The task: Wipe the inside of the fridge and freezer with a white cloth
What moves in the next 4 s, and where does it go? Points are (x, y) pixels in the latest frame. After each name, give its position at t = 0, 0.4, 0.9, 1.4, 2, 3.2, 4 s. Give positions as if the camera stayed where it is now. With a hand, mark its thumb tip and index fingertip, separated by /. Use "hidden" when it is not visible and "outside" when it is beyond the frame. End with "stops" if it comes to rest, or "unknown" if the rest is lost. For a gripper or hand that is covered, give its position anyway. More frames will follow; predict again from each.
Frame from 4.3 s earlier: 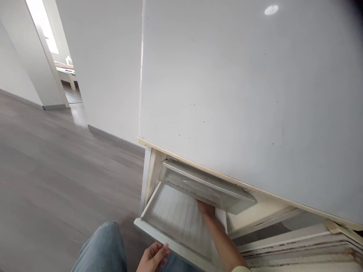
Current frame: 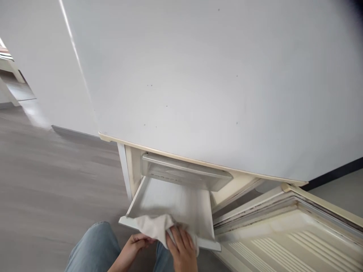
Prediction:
white cloth: (162, 228) (202, 235) hidden hidden (204, 197) (176, 195) (159, 190)
clear plastic freezer drawer: (172, 212) (171, 210) (172, 203) (175, 198) (177, 191) stops
left hand: (151, 241)/(153, 243) (153, 232)/(158, 237) (161, 218)/(165, 225) (167, 188)/(169, 195) (158, 204)/(159, 205) (169, 232)/(169, 228) (167, 234)/(169, 228)
right hand: (171, 246)/(165, 232) (207, 255)/(211, 240) unknown

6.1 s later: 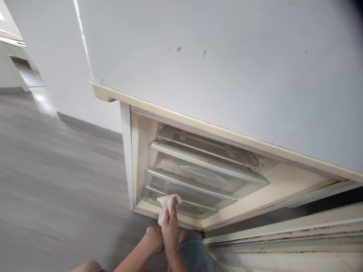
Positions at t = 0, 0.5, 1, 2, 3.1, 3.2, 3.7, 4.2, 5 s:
white cloth: (168, 205) (183, 217) (203, 232) (173, 237) (178, 227) (176, 237) (182, 229) (182, 238) (178, 227)

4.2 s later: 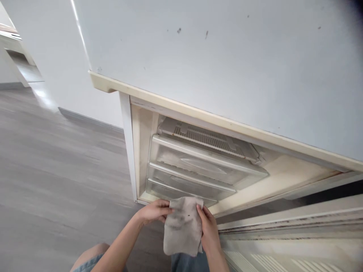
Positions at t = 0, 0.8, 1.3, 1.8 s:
white cloth: (183, 226) (180, 216) (178, 222) (210, 229)
left hand: (176, 210)/(178, 212) (171, 198)/(172, 206) (173, 194)/(175, 193) (172, 193)/(173, 194)
right hand: (197, 204)/(194, 203) (199, 213)/(197, 211) unknown

